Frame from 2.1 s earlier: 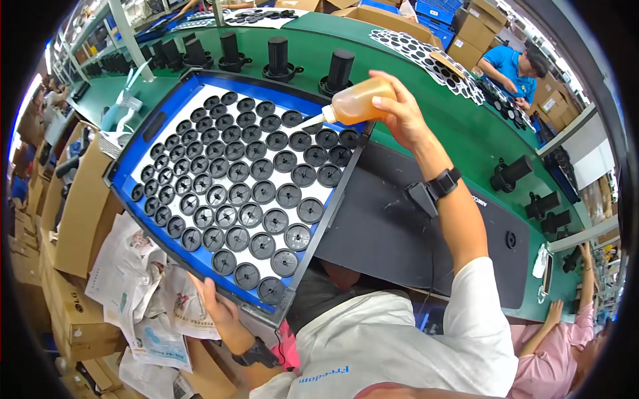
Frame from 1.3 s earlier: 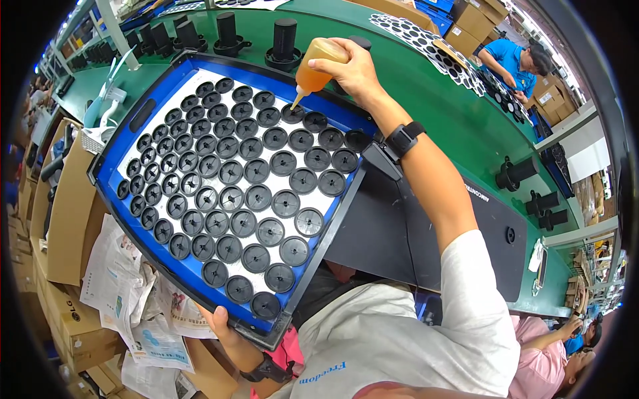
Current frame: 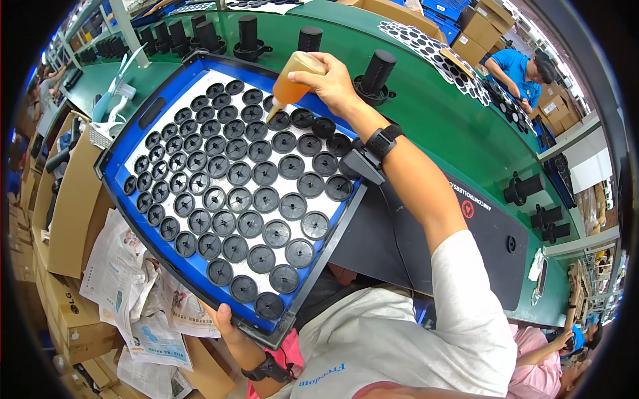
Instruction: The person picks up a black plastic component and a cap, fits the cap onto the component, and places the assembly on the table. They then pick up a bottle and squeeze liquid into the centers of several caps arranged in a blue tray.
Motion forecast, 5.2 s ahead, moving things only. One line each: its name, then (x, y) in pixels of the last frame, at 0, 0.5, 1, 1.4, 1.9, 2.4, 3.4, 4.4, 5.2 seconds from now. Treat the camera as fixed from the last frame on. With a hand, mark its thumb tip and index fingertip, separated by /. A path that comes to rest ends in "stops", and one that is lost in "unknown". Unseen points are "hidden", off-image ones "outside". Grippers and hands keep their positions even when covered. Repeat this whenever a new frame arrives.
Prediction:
squeeze bottle of amber liquid: (296, 80) (300, 68) (299, 70) (290, 64) (276, 76) (276, 75) (271, 59) (240, 71) (233, 102)
right hand: (293, 72)/(307, 53) (296, 64)/(318, 47) (290, 74)/(310, 50) (294, 59)/(311, 45) (266, 80)/(284, 54) (266, 80)/(284, 54) (270, 54)/(287, 36) (240, 73)/(254, 51) (225, 108)/(235, 78)

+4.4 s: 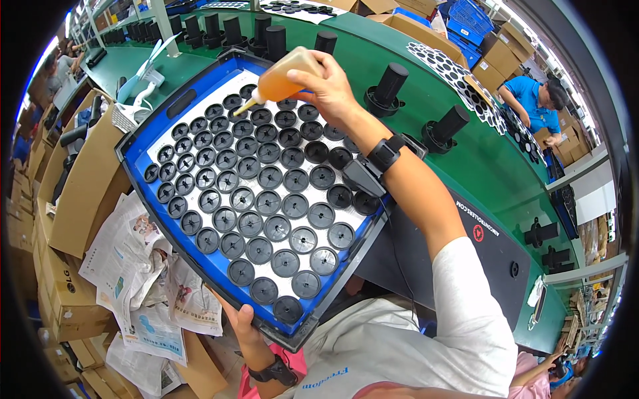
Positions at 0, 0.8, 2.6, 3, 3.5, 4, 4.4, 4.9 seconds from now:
squeeze bottle of amber liquid: (287, 77) (273, 106) (222, 131) (221, 134) (207, 120) (182, 163) (182, 163) (183, 133)
right hand: (288, 79)/(300, 59) (267, 111)/(277, 83) (216, 141)/(223, 104) (215, 143)/(222, 108) (209, 117)/(218, 89) (178, 175)/(179, 135) (177, 175)/(179, 136) (178, 143)/(189, 105)

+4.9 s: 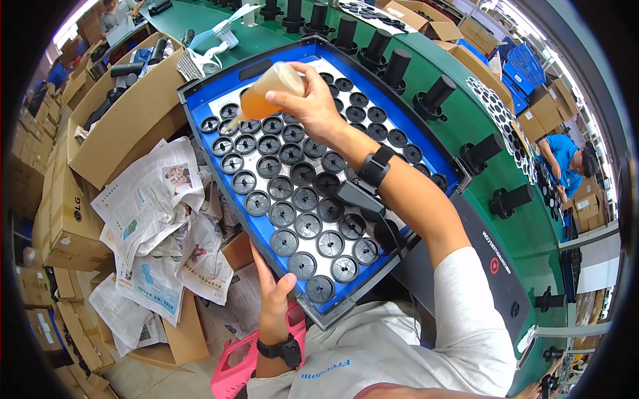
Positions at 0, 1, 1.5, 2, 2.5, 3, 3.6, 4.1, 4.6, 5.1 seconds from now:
squeeze bottle of amber liquid: (271, 93) (286, 70) (304, 93) (304, 90) (330, 85) (331, 88) (353, 83) (364, 79) (375, 75) (370, 81)
right hand: (267, 100)/(280, 70) (293, 71)/(305, 51) (298, 96)/(315, 71) (306, 88)/(319, 68) (325, 85)/(342, 66) (325, 89)/(342, 70) (349, 82)/(364, 67) unknown

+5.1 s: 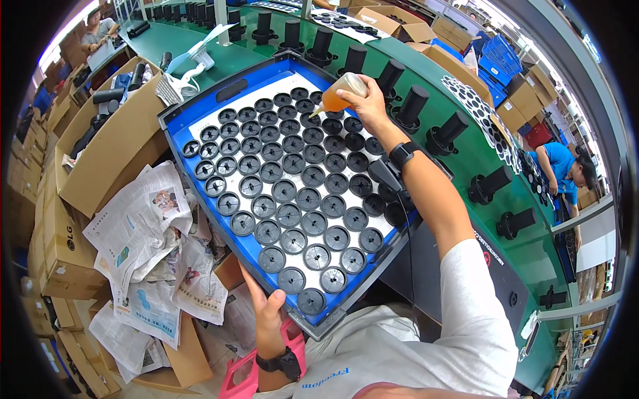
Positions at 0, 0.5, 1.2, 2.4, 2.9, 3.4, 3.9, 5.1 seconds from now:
squeeze bottle of amber liquid: (342, 93) (362, 69) (371, 89) (442, 58) (424, 282) (446, 207) (438, 199) (438, 199)
black cylindrical component with ring mount: (514, 223) (514, 223) (514, 223) (514, 223) (514, 223) (541, 249) (551, 244) (566, 278)
right hand: (338, 91)/(353, 77) (366, 71)/(375, 63) (367, 87)/(381, 75) (466, 64)/(450, 52) (448, 297)/(435, 262) (536, 235)/(550, 234) (556, 230)/(562, 234) (580, 276)/(585, 265)

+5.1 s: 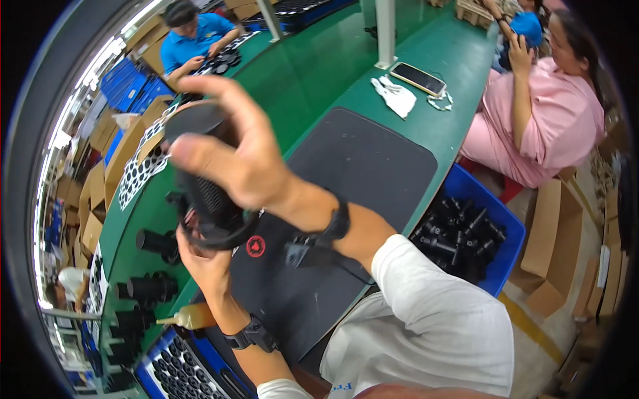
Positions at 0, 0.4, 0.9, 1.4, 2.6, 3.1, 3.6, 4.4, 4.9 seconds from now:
black cylindrical component with ring mount: (208, 180) (221, 175) (209, 185) (225, 214) (305, 143) (214, 156) stops
black cylindrical component with ring mount: (204, 180) (204, 180) (204, 180) (204, 180) (204, 180) (204, 180) (233, 148) (229, 159) (212, 172)
round black cap: hidden (188, 255) (194, 248) hidden (320, 189) (141, 278) (127, 279) (179, 239) (187, 235)
left hand: (231, 238)/(195, 213) (213, 261)/(164, 234) (222, 252)/(168, 222) (231, 268)/(191, 227) (327, 199)/(308, 165) (151, 289)/(124, 254) (125, 301)/(116, 256) (193, 253)/(169, 217) (204, 248)/(173, 214)
right hand: (174, 155)/(183, 91) (269, 81)/(220, 89) (269, 82)/(219, 88) (225, 132)/(205, 144) (359, 69)/(340, 63) (261, 76)/(263, 71) (196, 158)/(207, 125) (254, 91)/(214, 97) (256, 94)/(212, 93)

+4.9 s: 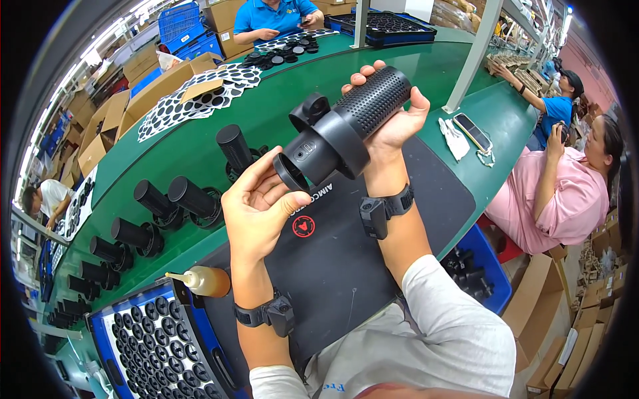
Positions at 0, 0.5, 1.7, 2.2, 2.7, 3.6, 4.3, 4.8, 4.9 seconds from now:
black cylindrical component with ring mount: (342, 128) (336, 138) (319, 123) (354, 156) (354, 156) (354, 156) (354, 156) hidden hidden
black cylindrical component with ring mount: (237, 152) (237, 152) (237, 152) (235, 162) (285, 148) (270, 162) (274, 189) (347, 148) (351, 139)
round black cap: hidden hidden hidden hidden hidden (175, 304) (157, 292) (280, 199) (286, 197)
left hand: (309, 193)/(278, 146) (301, 197)/(266, 148) (212, 212)/(186, 173) (228, 217)/(199, 179) (192, 270)/(183, 251) (186, 319)/(173, 296) (176, 308)/(146, 268) (297, 224)/(264, 169) (303, 221)/(266, 170)
right hand: (420, 90)/(382, 65) (400, 87)/(363, 70) (344, 81)/(342, 76) (244, 134)/(254, 110) (305, 82)/(324, 55) (280, 98)/(296, 68) (311, 93)/(307, 63) (386, 79)/(351, 66) (387, 81)/(355, 71)

